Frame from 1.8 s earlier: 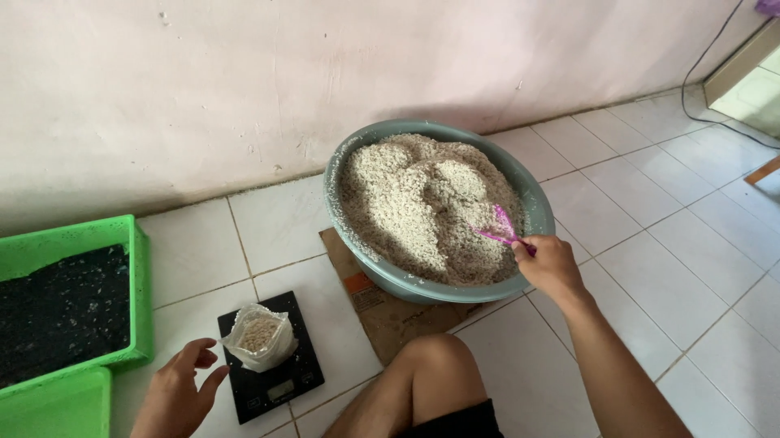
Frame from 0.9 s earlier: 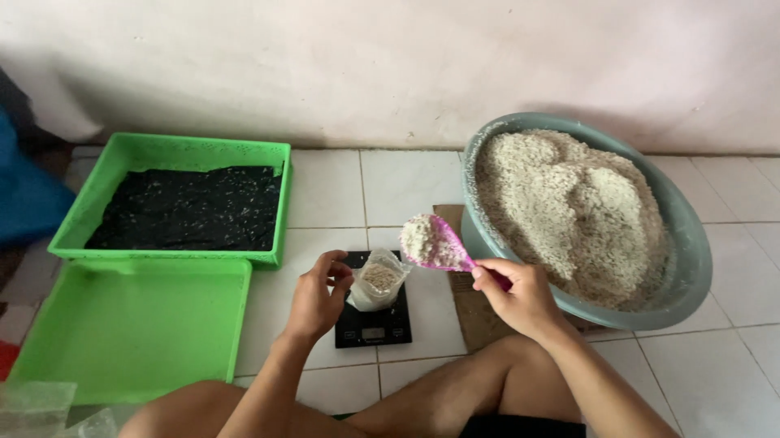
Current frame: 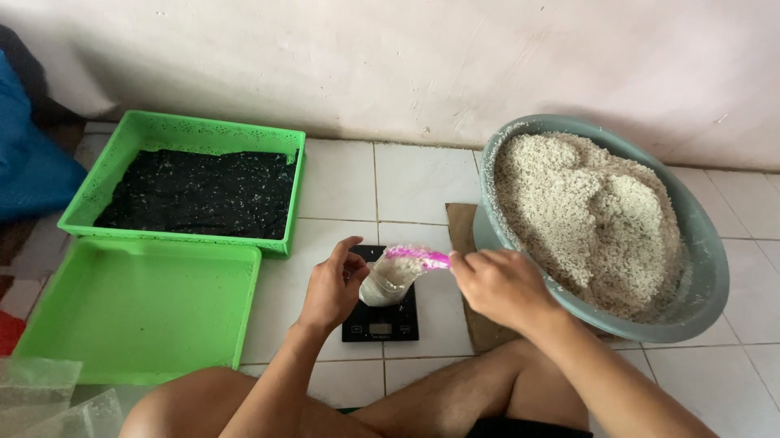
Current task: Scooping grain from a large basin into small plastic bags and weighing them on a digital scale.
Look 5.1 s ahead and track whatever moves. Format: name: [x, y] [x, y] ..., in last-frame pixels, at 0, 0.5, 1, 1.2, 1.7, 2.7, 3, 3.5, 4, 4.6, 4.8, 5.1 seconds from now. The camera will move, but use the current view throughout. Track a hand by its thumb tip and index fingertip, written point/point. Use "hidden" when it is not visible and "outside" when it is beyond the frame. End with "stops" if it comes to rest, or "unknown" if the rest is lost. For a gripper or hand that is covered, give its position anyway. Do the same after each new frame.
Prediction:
pink plastic rice scoop: [435, 258] [452, 252] [602, 228] [656, 246] [664, 287] [666, 287] [659, 276] [521, 261] [451, 255] [441, 259] [442, 258] [473, 246]
left hand: [365, 274]/[360, 240] [363, 276]/[362, 244] [359, 283]/[354, 252] [357, 288]/[350, 256] [365, 287]/[352, 257] [358, 291]/[351, 260] [357, 291]/[352, 262] [361, 290]/[357, 261] stops
right hand: [461, 264]/[454, 259] [479, 260]/[476, 254] [613, 254]/[600, 239] [677, 272]/[663, 266] [692, 304]/[682, 318] [689, 306]/[674, 320] [684, 298]/[677, 296] [542, 283]/[531, 283] [473, 265]/[461, 254] [467, 268]/[455, 258] [470, 270]/[461, 258] [493, 263]/[484, 253]

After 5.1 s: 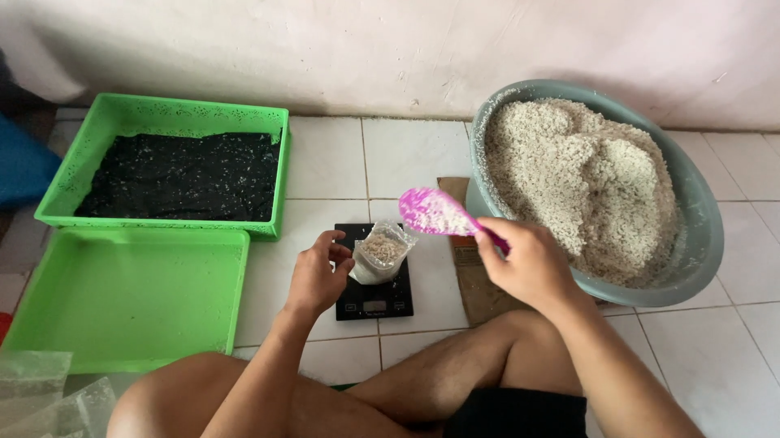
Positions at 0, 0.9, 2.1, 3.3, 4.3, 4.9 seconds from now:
pink plastic rice scoop: [458, 220] [625, 260] [632, 269] stops
small clear plastic bag of grain: [381, 254] [380, 256] [383, 251] [385, 254] [425, 247] [770, 263]
left hand: [349, 267]/[342, 237] [348, 256]/[352, 249] [356, 243]/[359, 238] [351, 250]/[353, 240] [387, 274]/[378, 232] [377, 267]/[361, 235]
right hand: [478, 236]/[470, 226] [619, 262]/[639, 248] [410, 241]/[410, 234] [407, 258]/[408, 230] [428, 277]/[429, 239] [778, 297]/outside

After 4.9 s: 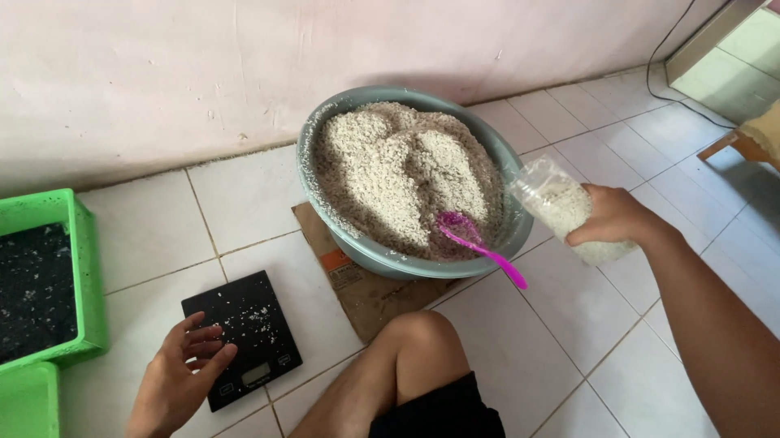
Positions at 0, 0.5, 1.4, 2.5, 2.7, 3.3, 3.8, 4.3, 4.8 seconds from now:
small clear plastic bag of grain: [569, 212] [562, 213] [557, 220] [318, 265] [250, 307] [232, 322] [231, 327] [233, 333] [237, 330]
left hand: [229, 352]/[201, 319] [226, 352]/[193, 320] [227, 354]/[193, 320] [195, 346]/[193, 325] [170, 340]/[170, 318] [180, 341]/[180, 333] [182, 329]/[188, 328] [179, 349]/[187, 334] [186, 348]/[192, 337]
right hand: [578, 243]/[575, 207] [573, 242]/[566, 207] [571, 249]/[559, 214] [296, 320]/[292, 261] [240, 347]/[237, 310] [248, 357]/[248, 281] [260, 313]/[262, 316] [264, 319]/[262, 319] [263, 317]/[258, 311]

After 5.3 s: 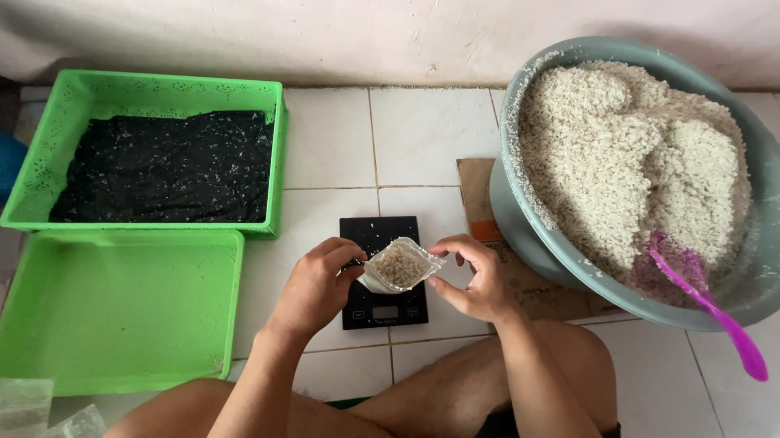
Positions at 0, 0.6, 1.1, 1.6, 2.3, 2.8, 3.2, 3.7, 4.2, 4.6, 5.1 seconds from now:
pink plastic rice scoop: [703, 299] [703, 299] [703, 299] [703, 299] [703, 299] [713, 273] [702, 261] [738, 274] [727, 267] [546, 266] [459, 254]
small clear plastic bag of grain: [397, 266] [396, 266] [395, 265] [394, 266] [385, 258] stops
left hand: [359, 272]/[365, 260] [363, 268]/[368, 265] [367, 264]/[374, 264] [360, 270]/[362, 263] [326, 295]/[315, 239] [328, 297]/[312, 258] [333, 295]/[315, 258] [338, 295]/[321, 257] [338, 297]/[326, 256] [345, 293]/[344, 252] [350, 270]/[351, 237]
right hand: [427, 280]/[429, 252] [430, 265]/[431, 260] [421, 265]/[423, 266] [425, 274]/[426, 261] [751, 304]/outside [745, 295]/[742, 318] [714, 273]/[725, 311] [759, 297]/[748, 301] [753, 300]/[747, 296] [572, 300]/[568, 280] [487, 265]/[475, 255]

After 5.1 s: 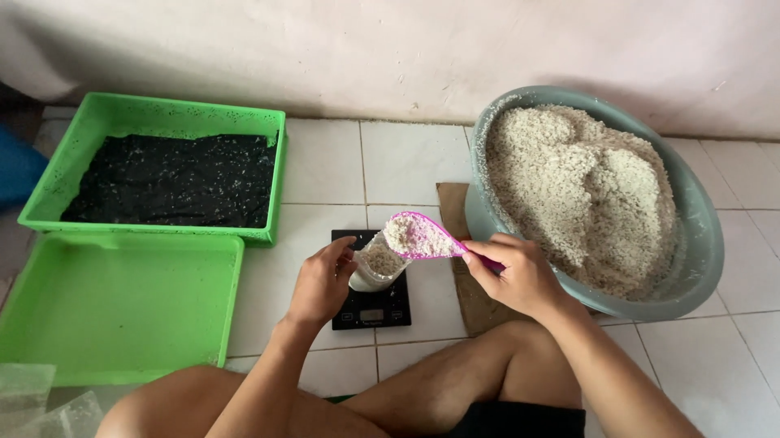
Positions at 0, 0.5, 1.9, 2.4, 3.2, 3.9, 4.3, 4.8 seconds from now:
pink plastic rice scoop: [446, 246] [430, 248] [708, 285] [674, 257] [697, 268] [694, 270] [634, 255] [468, 246]
left hand: [352, 267]/[353, 239] [351, 267]/[347, 233] [343, 277]/[337, 245] [339, 278]/[336, 249] [336, 282]/[336, 251] [334, 288]/[335, 255] [334, 288]/[342, 258] [342, 289]/[344, 254]
right hand: [469, 254]/[459, 246] [456, 257]/[450, 246] [717, 306]/[719, 331] [674, 276]/[673, 296] [692, 298]/[687, 299] [701, 297]/[700, 295] [644, 283]/[644, 273] [485, 263]/[482, 254]

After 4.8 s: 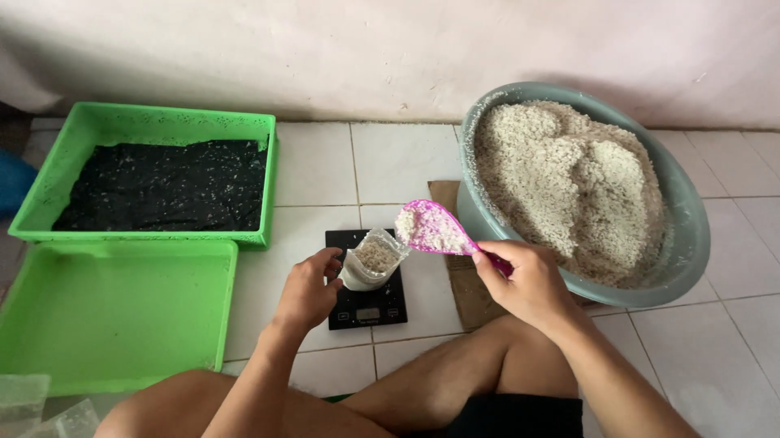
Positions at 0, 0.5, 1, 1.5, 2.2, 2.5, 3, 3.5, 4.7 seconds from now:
pink plastic rice scoop: [457, 240] [430, 239] [575, 222] [644, 257] [635, 264] [630, 268] stops
left hand: [338, 288]/[339, 254] [340, 289]/[341, 256] [333, 283]/[336, 253] [333, 278]/[337, 256] [354, 267]/[359, 253] [355, 263]/[355, 255] [347, 256]/[347, 254] [356, 260]/[359, 259] [380, 290]/[360, 228]
right hand: [475, 256]/[472, 248] [458, 252]/[455, 244] [587, 253]/[592, 233] [659, 284]/[665, 276] [426, 275]/[419, 245] [405, 260]/[407, 251] [414, 251]/[418, 253] [407, 255]/[410, 256] [392, 276]/[402, 244]

